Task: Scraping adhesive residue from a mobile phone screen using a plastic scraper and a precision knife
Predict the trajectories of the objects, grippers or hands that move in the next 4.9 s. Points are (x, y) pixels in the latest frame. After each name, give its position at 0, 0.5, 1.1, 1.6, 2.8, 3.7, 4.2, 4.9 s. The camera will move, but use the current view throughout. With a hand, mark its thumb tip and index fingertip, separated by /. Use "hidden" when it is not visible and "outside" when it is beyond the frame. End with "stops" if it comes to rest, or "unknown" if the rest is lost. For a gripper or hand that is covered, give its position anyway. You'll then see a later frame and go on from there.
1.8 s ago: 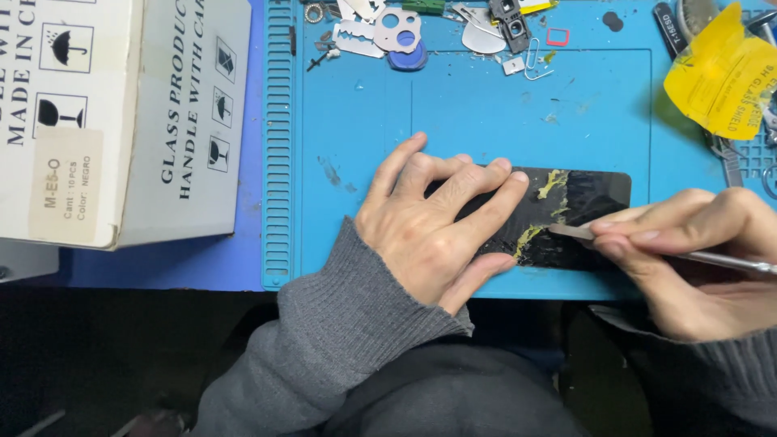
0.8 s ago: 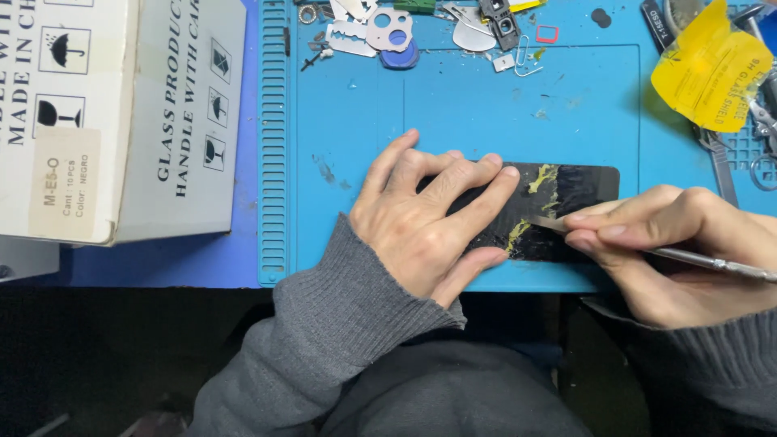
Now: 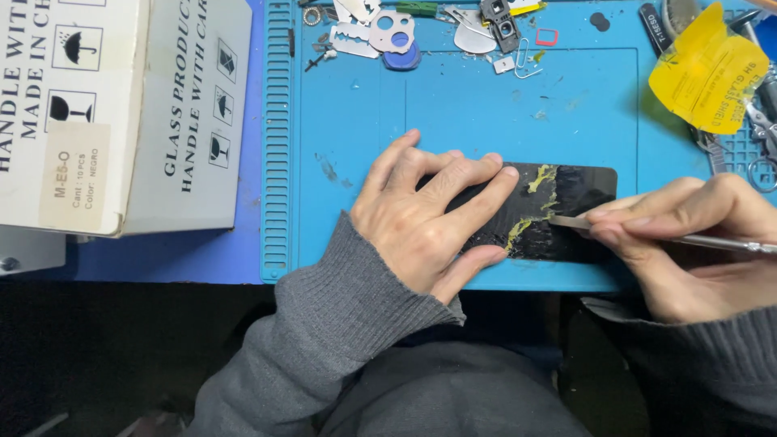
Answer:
metal precision knife: (680, 238) (690, 237) (678, 240) (679, 235) (691, 233) (680, 235) (678, 236) (697, 235)
right hand: (595, 222)/(650, 241) (605, 223)/(662, 235) (588, 226)/(631, 242) (594, 223)/(637, 238) (607, 217)/(663, 233) (591, 218)/(640, 241) (589, 219)/(636, 244) (611, 216)/(677, 235)

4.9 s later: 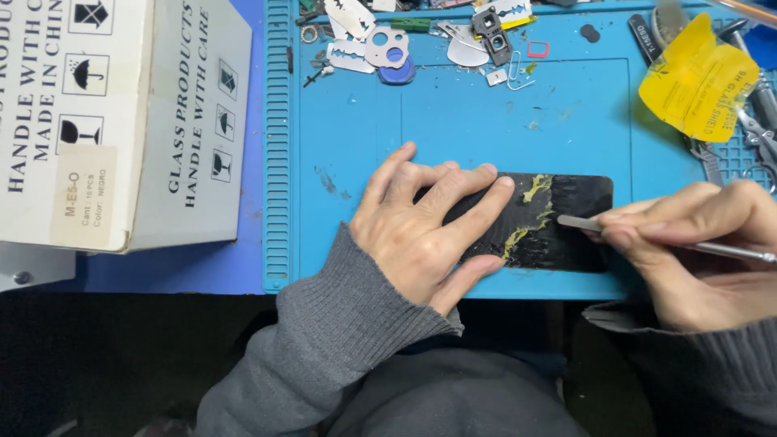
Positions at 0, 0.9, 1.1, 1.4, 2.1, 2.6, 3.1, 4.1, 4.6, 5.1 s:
metal precision knife: (692, 245) (671, 248) (675, 248) (674, 249) (676, 250) (678, 249) (672, 253) (665, 252) (665, 247) (667, 241)
right hand: (607, 226)/(672, 245) (581, 226)/(627, 251) (588, 225)/(638, 256) (583, 228)/(633, 258) (590, 230)/(643, 256) (593, 230)/(650, 253) (587, 238)/(628, 258) (572, 235)/(617, 254) (578, 232)/(617, 249) (585, 226)/(632, 246)

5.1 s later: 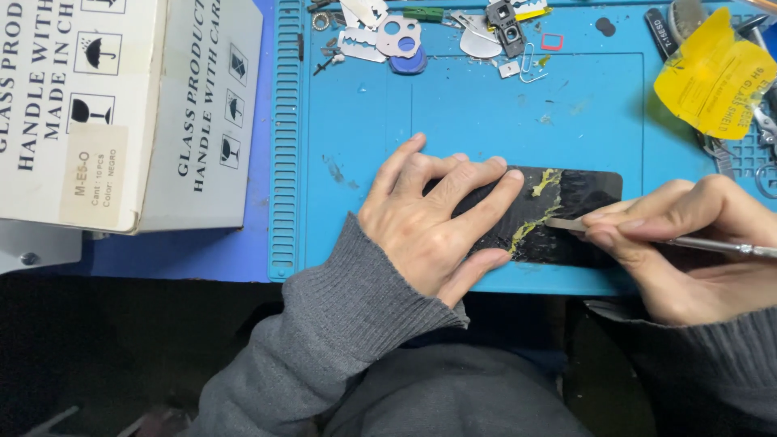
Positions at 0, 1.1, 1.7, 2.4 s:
metal precision knife: (677, 240) (669, 252) (737, 230) (685, 180)
left hand: (513, 252)/(515, 178) (511, 254)/(516, 179) (514, 252)/(518, 182) (499, 261)/(515, 194)
right hand: (595, 224)/(642, 245) (572, 235)/(618, 258) (700, 208)/(739, 207) (736, 196)/(733, 132)

